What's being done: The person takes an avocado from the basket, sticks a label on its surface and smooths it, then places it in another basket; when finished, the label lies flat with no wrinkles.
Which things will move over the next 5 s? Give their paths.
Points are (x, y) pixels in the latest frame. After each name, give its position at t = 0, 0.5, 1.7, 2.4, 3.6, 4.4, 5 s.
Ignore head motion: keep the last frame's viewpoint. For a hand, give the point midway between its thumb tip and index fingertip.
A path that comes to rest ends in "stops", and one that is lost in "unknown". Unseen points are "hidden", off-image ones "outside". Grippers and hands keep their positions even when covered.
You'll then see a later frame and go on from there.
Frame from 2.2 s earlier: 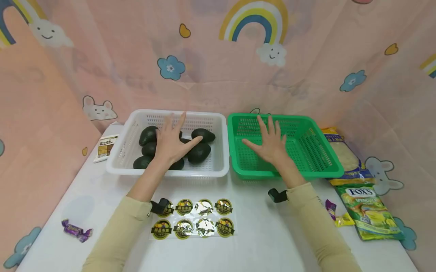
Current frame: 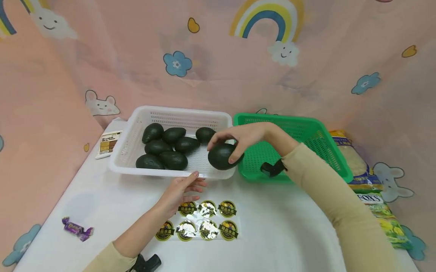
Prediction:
dark green avocado: (224, 156) (255, 206) (254, 206) (255, 202) (255, 190) stops
clear sheet of round labels: (198, 221) (198, 221) (198, 221) (198, 221) (198, 221) (195, 226) (182, 225)
round black and gold label: (227, 209) (227, 209) (227, 209) (227, 209) (227, 209) (226, 215) (236, 208)
left hand: (203, 177) (203, 177) (203, 176) (203, 176) (213, 190) (217, 210) (223, 208)
right hand: (219, 157) (252, 206) (251, 209) (250, 205) (254, 196) (228, 212) (241, 204)

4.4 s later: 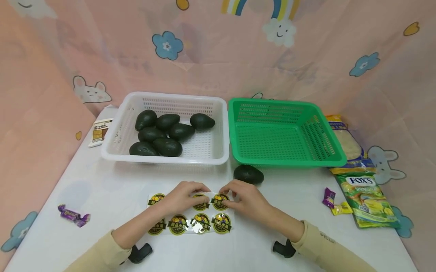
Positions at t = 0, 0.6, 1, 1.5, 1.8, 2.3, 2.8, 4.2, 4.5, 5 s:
dark green avocado: (249, 175) (249, 175) (249, 175) (249, 175) (248, 174) (246, 180) (235, 171) (255, 149) stops
clear sheet of round labels: (189, 213) (176, 212) stops
round black and gold label: (220, 202) (230, 195) (239, 197) (248, 177) (248, 176) (244, 180) (230, 172) hidden hidden hidden
left hand: (212, 197) (217, 195) (233, 193) (241, 177) (241, 176) (244, 180) (234, 174) (190, 166) stops
right hand: (222, 199) (234, 191) (244, 189) (258, 181) (259, 180) (254, 177) (249, 168) (187, 132) (168, 134) (169, 152)

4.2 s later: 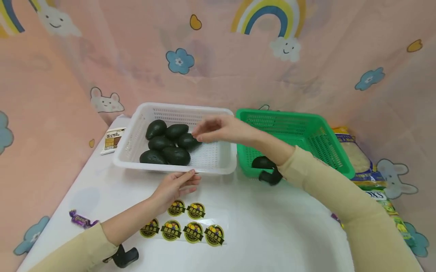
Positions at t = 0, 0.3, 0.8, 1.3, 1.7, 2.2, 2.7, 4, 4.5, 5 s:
dark green avocado: (176, 156) (176, 156) (181, 157) (191, 152) (238, 154) (250, 203) (249, 206) (251, 205) stops
round black and gold label: (196, 211) (196, 211) (196, 211) (196, 211) (196, 211) (196, 211) (196, 211) (211, 207) (235, 197) (252, 204)
left hand: (198, 174) (198, 175) (198, 175) (197, 176) (198, 176) (198, 175) (198, 175) (196, 206) (229, 198) (245, 206)
right hand: (197, 140) (178, 142) (177, 159) (188, 158) (234, 157) (246, 206) (244, 208) (219, 203) (242, 193) (264, 206)

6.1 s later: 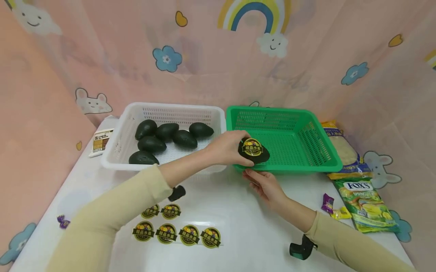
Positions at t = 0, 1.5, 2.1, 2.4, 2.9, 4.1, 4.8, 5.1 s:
dark green avocado: (254, 150) (267, 141) stops
dark green avocado: (185, 140) (183, 156) (244, 196) (246, 199) (246, 193) (244, 196) (247, 190) (245, 191)
clear sheet of round labels: (178, 224) (178, 224) (178, 224) (178, 224) (177, 223) (197, 219) stops
round black and gold label: (171, 212) (171, 212) (171, 212) (171, 212) (171, 212) (214, 196) (245, 191) (245, 193)
left hand: (253, 156) (191, 175) (190, 174) (190, 174) (163, 216) (195, 203) (237, 194) (238, 189)
right hand: (248, 172) (178, 156) (240, 198) (242, 201) (239, 195) (222, 194) (255, 189) (250, 189)

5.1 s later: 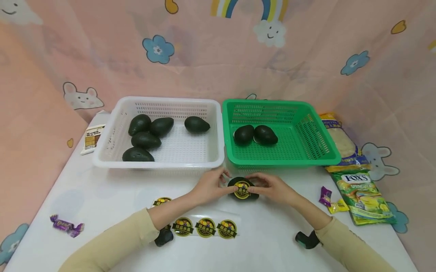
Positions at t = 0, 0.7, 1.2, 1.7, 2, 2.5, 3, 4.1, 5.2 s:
dark green avocado: (243, 188) (232, 193) (249, 148) (249, 153) stops
dark green avocado: (197, 125) (197, 125) (197, 125) (197, 125) (197, 125) (179, 148) (202, 149) (243, 192) (245, 181)
clear sheet of round labels: (194, 218) (194, 218) (194, 218) (194, 218) (194, 218) (194, 218) (194, 218) (195, 219) (208, 222)
round black and gold label: (242, 190) (230, 194) (250, 145) stops
round black and gold label: (162, 204) (162, 204) (162, 204) (162, 204) (162, 204) (162, 204) (162, 204) (162, 204) (182, 201)
left hand: (235, 185) (234, 196) (249, 148) (211, 182) (190, 172) (189, 172) (189, 171) (168, 209) (186, 211)
right hand: (247, 184) (237, 182) (244, 167) (220, 174) (182, 117) (176, 146) (197, 152) (234, 192) (190, 200)

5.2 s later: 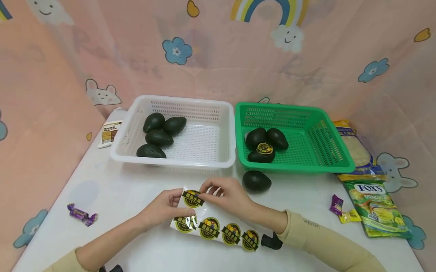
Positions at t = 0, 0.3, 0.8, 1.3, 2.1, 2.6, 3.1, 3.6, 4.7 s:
dark green avocado: (257, 181) (257, 181) (257, 181) (256, 181) (240, 193) (262, 160) (286, 159) stops
dark green avocado: (174, 125) (174, 125) (174, 125) (174, 125) (174, 125) (174, 125) (174, 125) (174, 125) (223, 150)
round black and gold label: (193, 199) (203, 192) (231, 194) (255, 183) (238, 191) (259, 156) (286, 157) stops
left hand: (196, 208) (188, 209) (225, 197) (249, 186) (240, 195) (264, 166) (259, 173) (191, 170) (191, 171)
right hand: (201, 197) (211, 190) (240, 188) (266, 184) (248, 192) (257, 172) (253, 172) (190, 137) (218, 155)

